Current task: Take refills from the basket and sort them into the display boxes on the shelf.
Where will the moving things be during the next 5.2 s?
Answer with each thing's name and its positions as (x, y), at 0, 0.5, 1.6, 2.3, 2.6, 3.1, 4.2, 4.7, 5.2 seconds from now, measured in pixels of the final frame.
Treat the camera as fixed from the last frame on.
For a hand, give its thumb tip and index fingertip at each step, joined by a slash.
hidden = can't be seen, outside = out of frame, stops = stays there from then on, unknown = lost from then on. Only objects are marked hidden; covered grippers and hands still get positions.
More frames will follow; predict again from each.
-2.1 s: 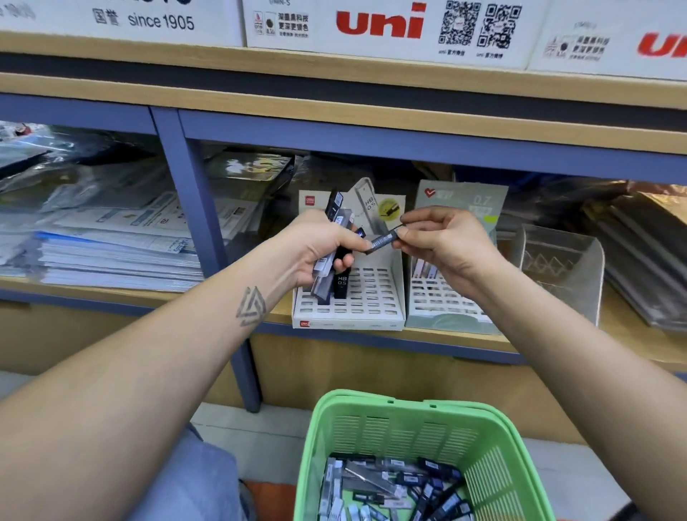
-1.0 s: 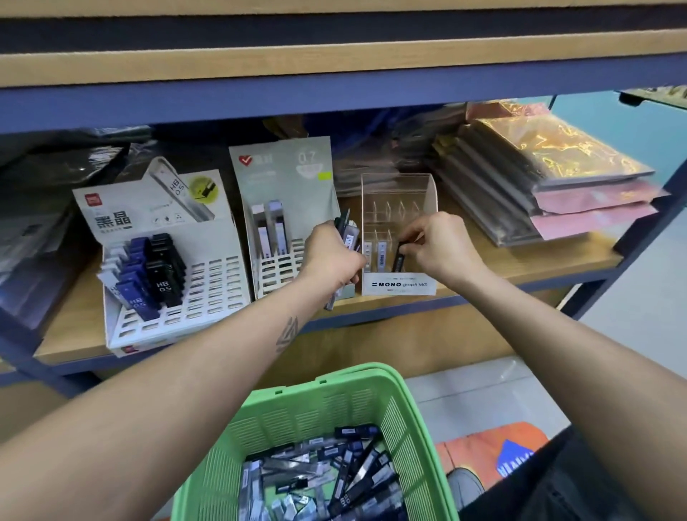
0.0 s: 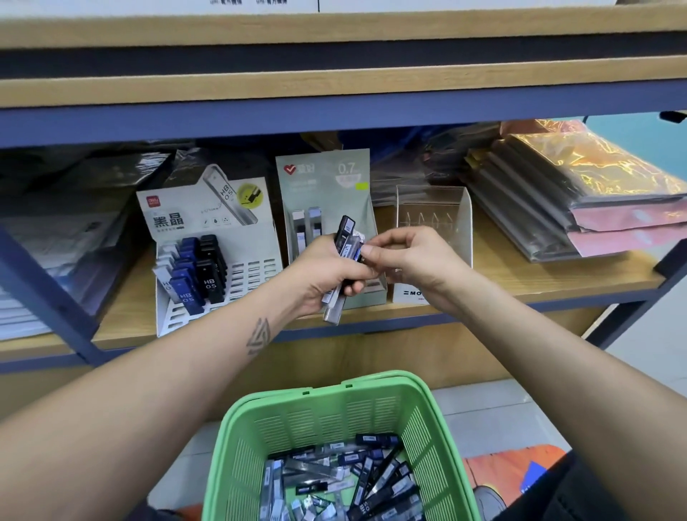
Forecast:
small black lead refill case: (355, 254) (355, 257) (442, 251) (442, 268) stops
translucent grey HB refill case: hidden hidden hidden hidden hidden hidden (313, 266) (187, 254) (93, 272)
small bunch of refill cases: (341, 269) (339, 275) (390, 258) (378, 263) (374, 261) (375, 261) (269, 278) (175, 260) (86, 287)
left hand: (378, 278)/(375, 266) (382, 275)/(374, 270) (414, 263)/(404, 252) (384, 267)/(383, 253) (388, 266)/(384, 256) (388, 268)/(383, 257) (310, 267)/(315, 273) (211, 247)/(217, 241) (127, 263)/(107, 269)
right hand: (362, 252)/(367, 252) (364, 247)/(368, 247) (459, 239)/(459, 231) (457, 259)/(448, 254) (459, 251)/(458, 253) (466, 260)/(451, 258) (335, 238)/(337, 233) (223, 272)/(219, 240) (144, 226)/(143, 221)

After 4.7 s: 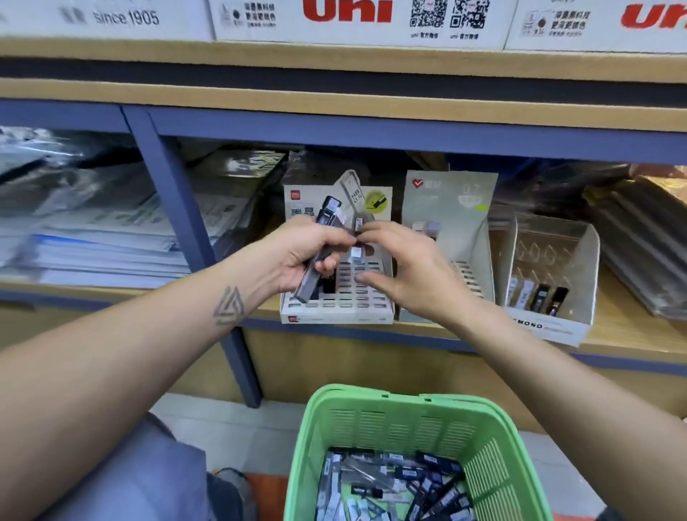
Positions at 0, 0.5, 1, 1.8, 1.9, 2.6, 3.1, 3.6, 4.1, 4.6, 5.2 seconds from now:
translucent grey HB refill case: (357, 247) (298, 248) (292, 266) stops
slim lilac-labelled refill case: hidden hidden hidden hidden hidden hidden hidden hidden (267, 269) (335, 260) (455, 254)
small bunch of refill cases: (318, 249) (241, 259) (260, 272) (266, 274) (266, 273) (266, 272) (267, 272) (244, 267) (263, 243) (305, 234) (385, 220)
left hand: (351, 243)/(353, 239) (273, 245)/(260, 247) (281, 286)/(272, 278) (279, 291)/(274, 283) (279, 292)/(275, 283) (279, 292)/(275, 284) (280, 292)/(276, 285) (272, 269)/(263, 260) (289, 244)/(303, 244) (334, 244)/(348, 241) (399, 240)/(395, 231)
right hand: (361, 267)/(360, 239) (303, 216)/(303, 212) (287, 247)/(287, 246) (290, 253)/(292, 250) (288, 253)/(290, 253) (295, 248)/(293, 251) (299, 251)/(287, 255) (316, 248)/(292, 237) (287, 228)/(282, 234) (348, 225)/(344, 220) (464, 222)/(468, 213)

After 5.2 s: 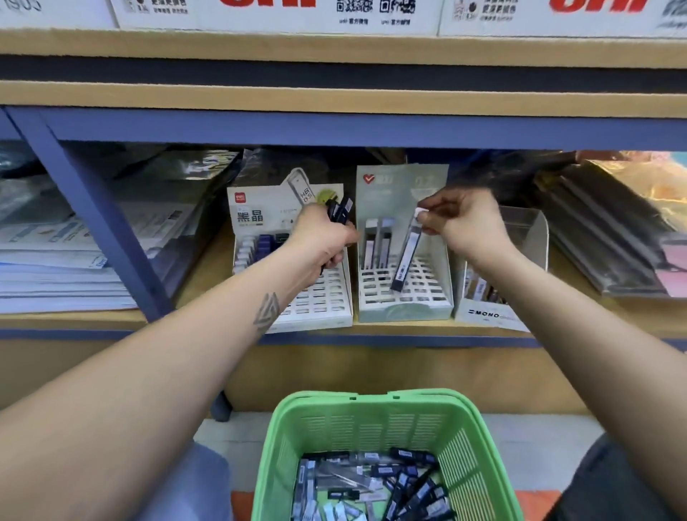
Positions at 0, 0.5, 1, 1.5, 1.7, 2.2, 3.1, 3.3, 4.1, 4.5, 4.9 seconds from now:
slim lilac-labelled refill case: (409, 250) (379, 241) (372, 250) (370, 249) (373, 249) (371, 250) (358, 250) stops
black HB 0.5 refill case: hidden hidden hidden hidden hidden hidden (338, 254) (320, 257) (268, 267) (269, 281) (271, 285)
black HB 0.5 refill case: hidden hidden hidden hidden hidden hidden (321, 261) (298, 263) (229, 247) (255, 235) (258, 238)
small bunch of refill cases: (336, 219) (352, 231) (351, 230) (350, 230) (350, 230) (351, 230) hidden hidden hidden hidden hidden
left hand: (352, 240)/(347, 231) (350, 255)/(346, 246) (355, 258)/(349, 248) (355, 259)/(348, 248) (355, 259)/(347, 247) (353, 259)/(346, 247) (338, 265)/(358, 263) (316, 268)/(333, 265) (249, 260)/(248, 263) (261, 262)/(257, 259) (264, 266)/(261, 260)
right hand: (416, 216)/(419, 208) (381, 217)/(382, 211) (373, 225)/(372, 221) (375, 227)/(370, 223) (386, 222)/(379, 217) (372, 228)/(371, 220) (344, 233)/(346, 222) (331, 240)/(333, 227) (287, 237)/(282, 226) (284, 261)/(279, 254) (282, 270)/(279, 267)

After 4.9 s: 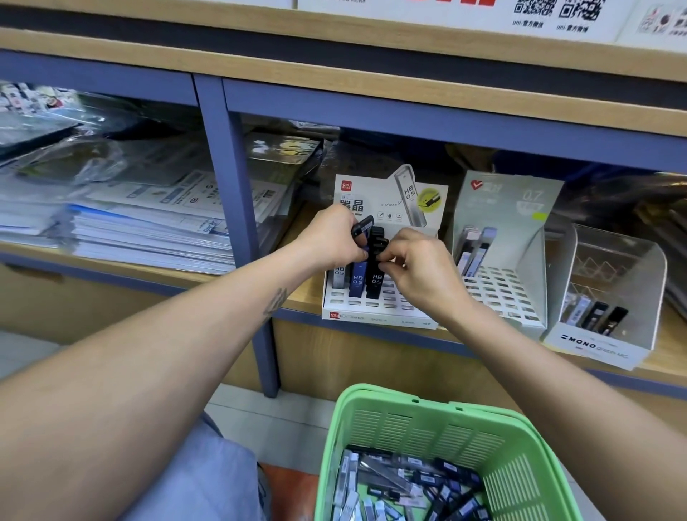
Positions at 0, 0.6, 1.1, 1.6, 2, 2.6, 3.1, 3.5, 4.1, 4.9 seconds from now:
black HB 0.5 refill case: (360, 228) (375, 234) (389, 265) (379, 280) (376, 282) (374, 285) stops
left hand: (365, 256)/(362, 250) (362, 258)/(369, 257) (362, 261)/(368, 254) (359, 257)/(365, 256) (359, 258)/(366, 255) (358, 257)/(364, 255) (368, 250)/(377, 246) (414, 407)/(415, 410) outside/(405, 479) outside/(399, 490)
right hand: (382, 263)/(378, 259) (390, 226)/(388, 223) (403, 244)/(399, 238) (395, 259)/(390, 256) (387, 264)/(382, 259) (385, 275)/(379, 273) (423, 281)/(406, 270) (463, 443)/(449, 448) outside/(443, 483) outside/(434, 496)

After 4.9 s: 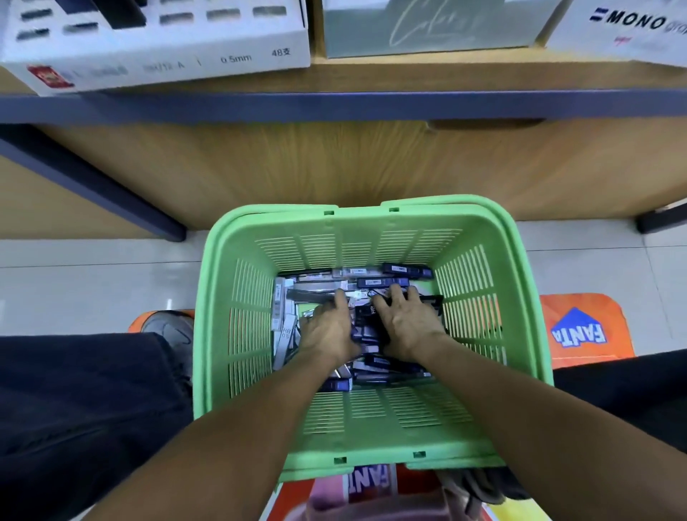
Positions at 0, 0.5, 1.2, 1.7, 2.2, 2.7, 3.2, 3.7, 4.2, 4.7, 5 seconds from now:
large bunch of refill cases: hidden (348, 308) (344, 331) (335, 324) (336, 315) (333, 295) (307, 296) (340, 307) (342, 316) (337, 312) (332, 312)
translucent grey HB refill case: hidden (338, 288) (318, 282) (311, 272) (307, 261) (292, 251) (266, 257) (304, 271) (304, 273) (295, 277) (291, 274)
left hand: (354, 348)/(341, 303) (348, 315)/(334, 305) (362, 306)/(347, 302) (352, 301)/(340, 293) (352, 296)/(342, 284) (350, 279)/(337, 271) (326, 285)/(316, 281) (367, 296)/(343, 291) (365, 296)/(345, 295) (356, 295)/(337, 294) (358, 293)/(337, 292)
right hand: (383, 350)/(382, 298) (352, 326)/(375, 321) (352, 340)/(352, 327) (384, 310)/(373, 294) (366, 349)/(339, 332) (329, 352)/(338, 340) (399, 353)/(399, 345) (364, 338)/(351, 315) (370, 349)/(343, 322) (368, 356)/(339, 327) (368, 357)/(331, 325)

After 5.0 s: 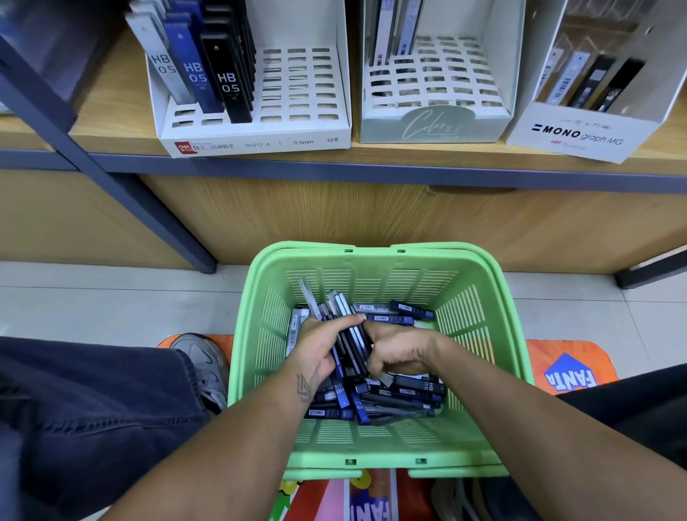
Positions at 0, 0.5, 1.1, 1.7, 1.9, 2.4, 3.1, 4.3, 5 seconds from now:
large bunch of refill cases: (346, 336) (348, 333) (347, 339) (348, 372) (344, 369) (320, 310) (202, 97) (59, 90) (59, 90)
translucent grey HB refill case: (311, 302) (306, 299) (312, 300) (372, 301) (377, 290) (386, 247) (341, 92) (129, 50) (144, 59)
left hand: (369, 320)/(349, 321) (363, 313)/(354, 316) (367, 323)/(347, 322) (380, 370)/(361, 335) (379, 362)/(344, 327) (351, 305)/(348, 276) (260, 89)/(256, 62) (103, 61)/(88, 41) (102, 67)/(100, 47)
right hand: (376, 377)/(344, 346) (358, 379)/(354, 373) (387, 375)/(368, 360) (369, 291)/(366, 295) (372, 291)/(370, 306) (395, 246)/(389, 241) (375, 72)/(384, 52) (106, 14)/(102, 1) (135, 18)/(138, 18)

